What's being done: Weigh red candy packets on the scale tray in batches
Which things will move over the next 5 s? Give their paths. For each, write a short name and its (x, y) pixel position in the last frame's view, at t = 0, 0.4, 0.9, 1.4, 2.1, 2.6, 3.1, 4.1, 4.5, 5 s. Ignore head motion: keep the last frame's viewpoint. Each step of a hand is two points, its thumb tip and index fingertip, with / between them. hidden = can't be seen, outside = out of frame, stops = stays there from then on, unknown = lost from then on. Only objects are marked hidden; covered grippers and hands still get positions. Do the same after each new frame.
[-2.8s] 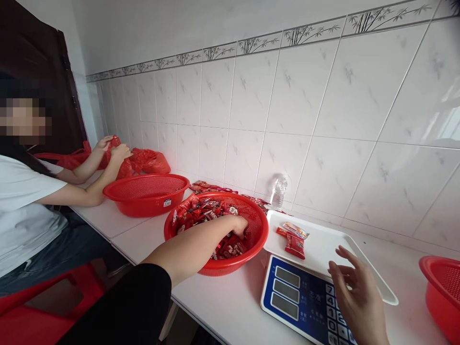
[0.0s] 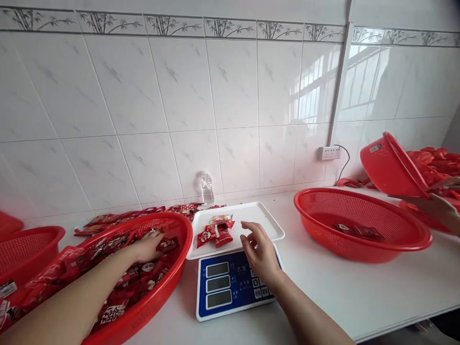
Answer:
dark red and white candy packet: hidden hidden hidden hidden (163, 237) (165, 208) (216, 232) stops
left hand: (160, 255)/(164, 237) (160, 262)/(166, 239) (165, 266)/(171, 249) (166, 263)/(170, 240) (156, 251)/(154, 247) (159, 218)/(162, 220) (206, 242)/(207, 233) (198, 233)/(199, 237) stops
right hand: (245, 237)/(240, 226) (242, 243)/(239, 233) (244, 246)/(245, 234) (244, 247)/(243, 235) (244, 250)/(244, 237) (244, 250)/(244, 238) (243, 249)/(242, 238) (241, 252)/(233, 247) (256, 283)/(251, 274) (244, 301)/(241, 296)

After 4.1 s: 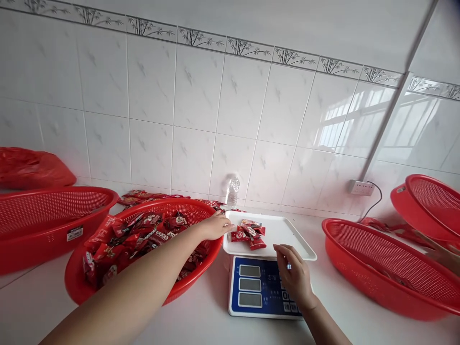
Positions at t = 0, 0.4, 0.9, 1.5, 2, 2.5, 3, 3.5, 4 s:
small bunch of red candy packets: (240, 235) (240, 235) (240, 235) (240, 235) (240, 235) (241, 235) (256, 221) (353, 221) hidden
dark red and white candy packet: (249, 230) (249, 230) (249, 230) (249, 230) (249, 230) (254, 225) (258, 220) (357, 223) hidden
right hand: (279, 255)/(273, 248) (293, 287)/(288, 278) (283, 299)/(274, 295) (282, 301)/(274, 297) (288, 294)/(281, 282) (244, 241)/(243, 224) (263, 218)/(260, 214) (362, 221)/(364, 226) (345, 228)/(345, 228)

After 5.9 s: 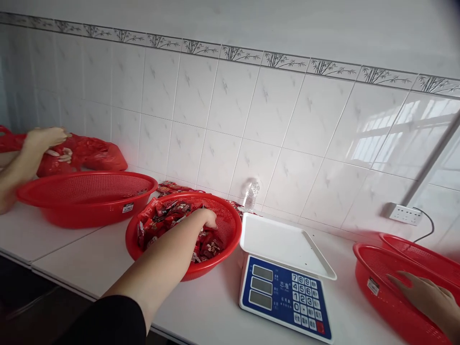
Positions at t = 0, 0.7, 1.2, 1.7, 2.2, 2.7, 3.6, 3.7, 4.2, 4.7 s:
dark red square candy packet: hidden hidden hidden (269, 218) (283, 245) (283, 242) (290, 252) stops
dark red patterned candy packet: hidden hidden hidden (267, 214) (278, 238) stops
bright red square candy packet: hidden hidden hidden (253, 206) (266, 222) (265, 228) stops

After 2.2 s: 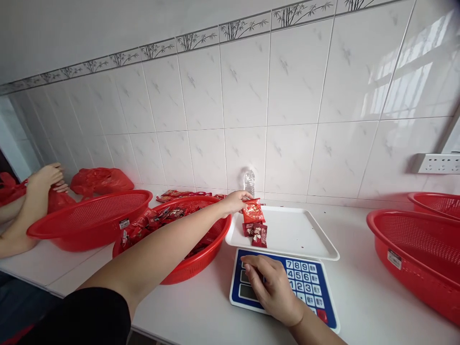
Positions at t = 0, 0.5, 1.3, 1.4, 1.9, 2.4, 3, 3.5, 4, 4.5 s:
dark red square candy packet: (259, 237) (263, 233) (272, 240) stops
large red packet with yellow panel: hidden hidden hidden hidden hidden hidden (215, 216) (237, 221) (249, 233) (249, 233)
small red square candy packet: hidden hidden hidden hidden hidden hidden (210, 205) (251, 202) (252, 196) (262, 211)
left hand: (248, 210)/(254, 201) (262, 228)/(261, 222) (211, 234)/(211, 227) (204, 250)/(207, 237) (212, 243)/(210, 236) (212, 250)/(211, 239) (218, 211)/(217, 202) (249, 218)/(253, 206) (256, 211)/(257, 205) (270, 220)/(261, 206)

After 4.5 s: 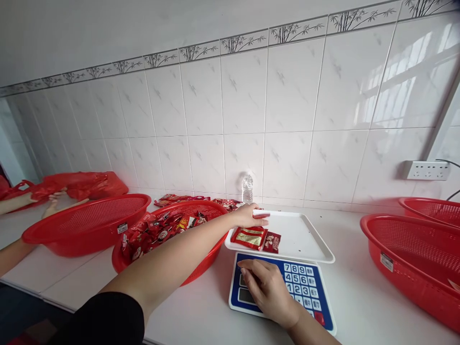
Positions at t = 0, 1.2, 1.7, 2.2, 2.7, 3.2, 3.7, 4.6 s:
large red packet with yellow panel: (249, 237) (249, 237) (249, 237) (249, 237) (248, 237) (233, 224) (227, 209) (226, 209)
small red square candy packet: (261, 215) (273, 229) stops
left hand: (269, 224)/(260, 210) (243, 211)/(241, 209) (216, 247)/(217, 243) (215, 239)/(219, 237) (226, 223)/(230, 219) (235, 230)/(241, 225) (223, 211)/(224, 214) (223, 210)/(224, 206)
right hand: (246, 271)/(237, 270) (245, 271)/(236, 270) (244, 273)/(235, 271) (253, 252)/(245, 244) (259, 241)/(258, 244) (238, 217)/(235, 219) (245, 232)/(241, 218) (241, 227)/(237, 222)

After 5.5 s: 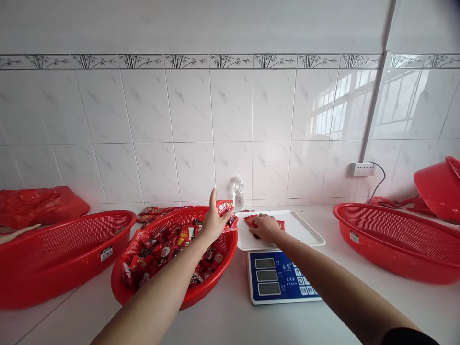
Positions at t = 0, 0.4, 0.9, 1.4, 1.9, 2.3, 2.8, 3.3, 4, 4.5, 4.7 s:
bright red square candy packet: (252, 221) (250, 221) (251, 222) (251, 221) (250, 220) (250, 221) (250, 215) (233, 210) (235, 215) stops
large red packet with yellow panel: (226, 212) (224, 212) (226, 214) (226, 216) (227, 216) (227, 216) (228, 218) (228, 220) (233, 226) stops
small red square candy packet: (280, 225) (280, 225) (280, 225) (280, 225) (280, 225) (280, 225) (280, 225) (280, 225) (280, 225) (285, 240) hidden
left hand: (232, 210)/(220, 194) (228, 212)/(233, 215) (230, 218)/(236, 220) (231, 220)/(236, 222) (231, 220)/(236, 222) (231, 221)/(237, 222) (232, 222)/(238, 224) (239, 212)/(245, 220) (238, 217)/(237, 219) stops
right hand: (251, 228)/(254, 224) (253, 229)/(256, 225) (254, 234)/(255, 230) (256, 236)/(257, 231) (254, 233)/(256, 230) (253, 231)/(255, 225) (253, 223)/(256, 219) (241, 224)/(238, 224) (259, 234)/(259, 229) (270, 223)/(272, 217) (267, 231)/(270, 227)

